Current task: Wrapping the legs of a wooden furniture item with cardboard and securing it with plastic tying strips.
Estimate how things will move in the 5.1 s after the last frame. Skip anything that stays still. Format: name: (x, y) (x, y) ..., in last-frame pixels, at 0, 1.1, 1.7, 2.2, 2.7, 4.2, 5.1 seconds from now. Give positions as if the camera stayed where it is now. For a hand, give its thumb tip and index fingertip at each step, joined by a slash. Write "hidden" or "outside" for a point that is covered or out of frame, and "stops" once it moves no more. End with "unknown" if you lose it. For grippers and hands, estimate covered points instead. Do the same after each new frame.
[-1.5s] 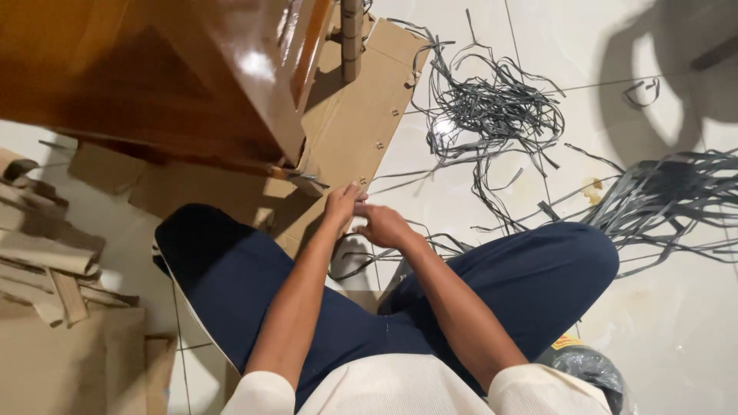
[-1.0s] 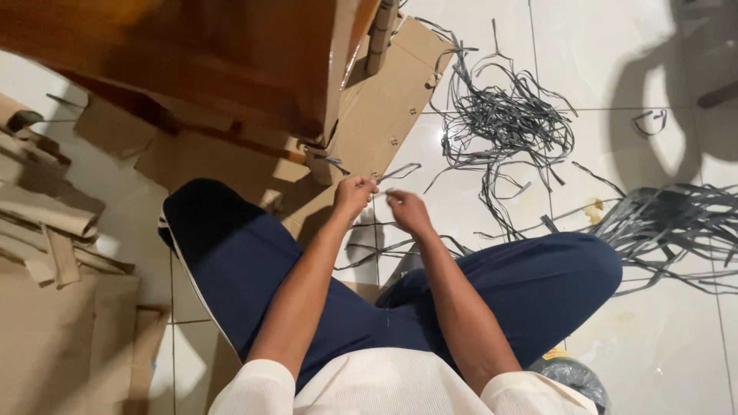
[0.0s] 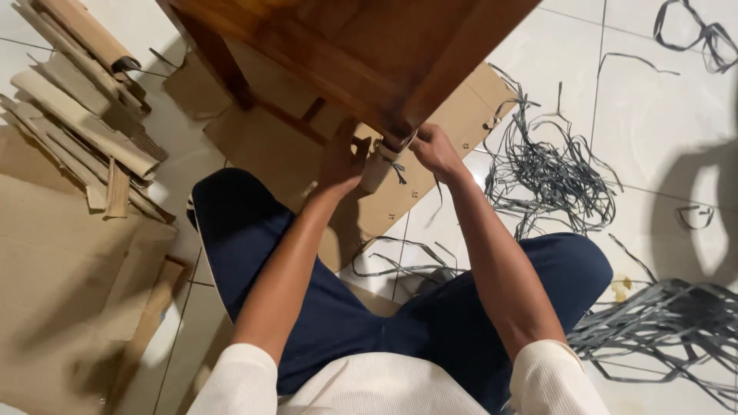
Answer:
grey plastic tying strip: (412, 138) (406, 157) (413, 161) (406, 170) (415, 155) (388, 177) (390, 180)
left hand: (365, 138)/(359, 118) (371, 181)/(371, 178) (380, 182)/(384, 183) (381, 184)/(380, 184) (368, 182)/(368, 178) (389, 186)/(389, 188) (389, 193)/(391, 188)
right hand: (403, 131)/(397, 132) (418, 162)/(415, 169) (427, 174)/(422, 182) (409, 183)/(405, 188) (419, 158)/(417, 166) (385, 201)/(385, 202) (395, 176)/(399, 176)

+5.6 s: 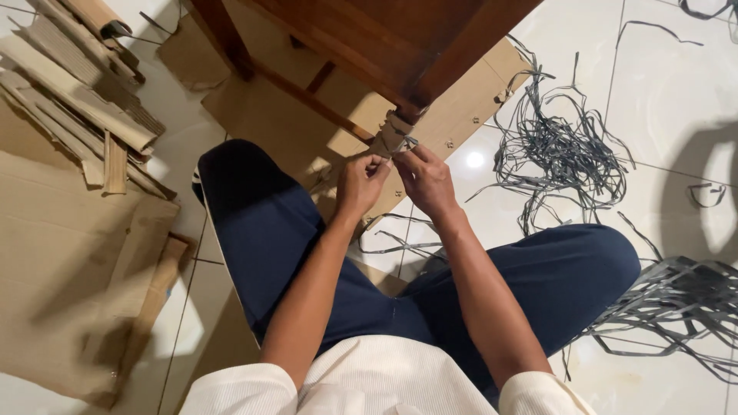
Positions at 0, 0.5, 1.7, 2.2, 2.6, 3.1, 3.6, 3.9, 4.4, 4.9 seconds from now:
left hand: (390, 163)/(386, 169) (383, 153)/(388, 157) (388, 164)/(381, 166) (383, 167)/(374, 176) (379, 165)/(371, 174) (374, 162)/(368, 176) (371, 161)/(365, 174) (370, 159)/(365, 168) (393, 179)/(386, 182) (398, 163)/(393, 169)
right hand: (399, 164)/(396, 157) (398, 162)/(398, 157) (403, 165)/(399, 158) (409, 146)/(416, 148) (414, 138)/(420, 139) (416, 136)/(419, 136) (415, 150)/(412, 148) (417, 148)/(417, 147) (403, 160)/(398, 151) (401, 165)/(397, 150)

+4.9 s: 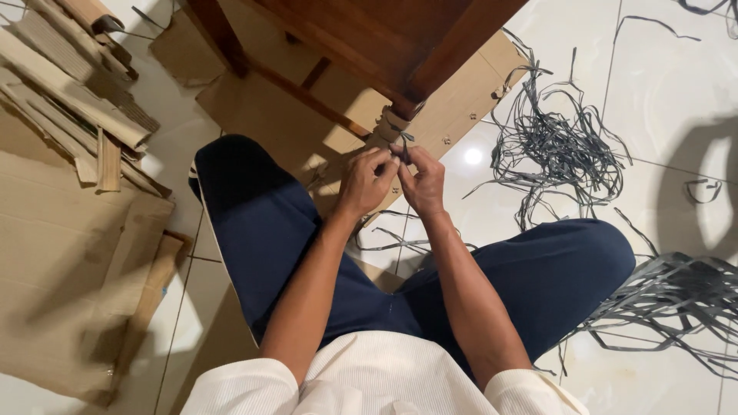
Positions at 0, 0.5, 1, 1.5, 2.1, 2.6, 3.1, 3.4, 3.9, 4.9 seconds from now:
left hand: (396, 159)/(391, 164) (388, 148)/(380, 152) (388, 148)/(392, 147) (385, 155)/(389, 156) (382, 155)/(382, 153) (380, 147)/(380, 141) (386, 148)/(385, 143) (389, 147)/(387, 143) (378, 150)/(376, 144) (437, 196)/(432, 192)
right hand: (399, 161)/(394, 146) (393, 159)/(393, 150) (394, 154)/(388, 152) (395, 159)/(393, 155) (387, 167)/(384, 162) (391, 158)/(393, 159) (389, 160)/(391, 162) (388, 162)/(390, 165) (385, 172)/(387, 174) (439, 201)/(447, 196)

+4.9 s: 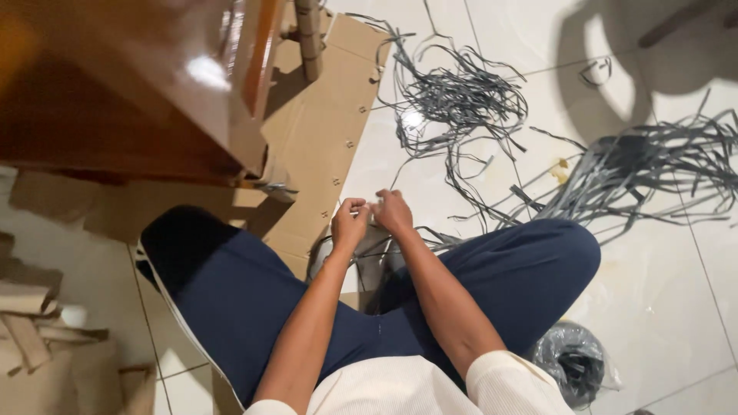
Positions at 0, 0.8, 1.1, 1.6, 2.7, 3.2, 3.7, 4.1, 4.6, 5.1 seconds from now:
grey plastic tying strip: (394, 182) (402, 161) (376, 178) (345, 193) (374, 200) (313, 156) (279, 170) (286, 174) (284, 182) (293, 189)
left hand: (366, 205)/(361, 203) (367, 205)/(362, 202) (356, 192)/(352, 193) (349, 194)/(352, 197) (367, 217)/(365, 219) (305, 207)/(300, 207) (239, 194)/(230, 163) (246, 194)/(249, 192) (275, 215)/(264, 207) (289, 200)/(288, 200)
right hand: (372, 206)/(378, 197) (384, 188)/(388, 180) (359, 211)/(358, 205) (363, 244)/(358, 238) (379, 181)/(377, 184) (318, 153)/(317, 156) (282, 171)/(272, 160) (286, 176)/(283, 166) (292, 174)/(294, 177) (300, 195)/(304, 197)

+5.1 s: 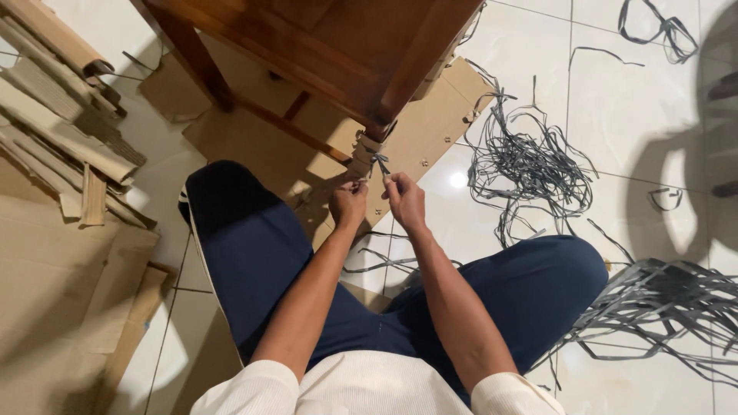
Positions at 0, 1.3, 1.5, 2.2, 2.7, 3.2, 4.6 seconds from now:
grey plastic tying strip: (381, 172) (372, 190) (375, 189) (370, 187) (371, 191) (372, 187) (372, 180)
left hand: (366, 182)/(363, 183) (372, 187)/(372, 183) (373, 186)/(372, 184) (372, 192)/(376, 191) (371, 196)/(374, 193) (373, 196)/(373, 200) (363, 184)/(367, 184)
right hand: (387, 178)/(387, 183) (372, 204)/(374, 202) (383, 191)/(383, 186) (370, 184)/(373, 182) stops

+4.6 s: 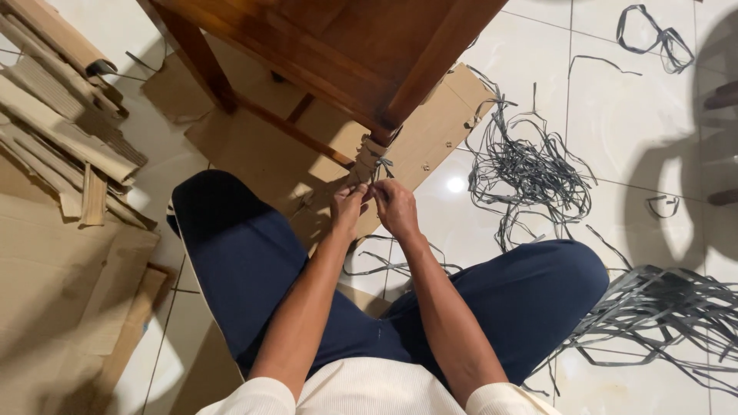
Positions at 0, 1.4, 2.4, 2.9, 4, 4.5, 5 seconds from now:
left hand: (364, 186)/(368, 186) (358, 189)/(352, 194) (355, 192)/(349, 192) (355, 196)/(364, 183) (360, 191)/(363, 190) (365, 181)/(365, 179) (367, 183)/(365, 182)
right hand: (374, 189)/(375, 186) (381, 182)/(390, 182) (383, 171)/(394, 174) (384, 178)/(389, 178) (372, 187)/(371, 182) stops

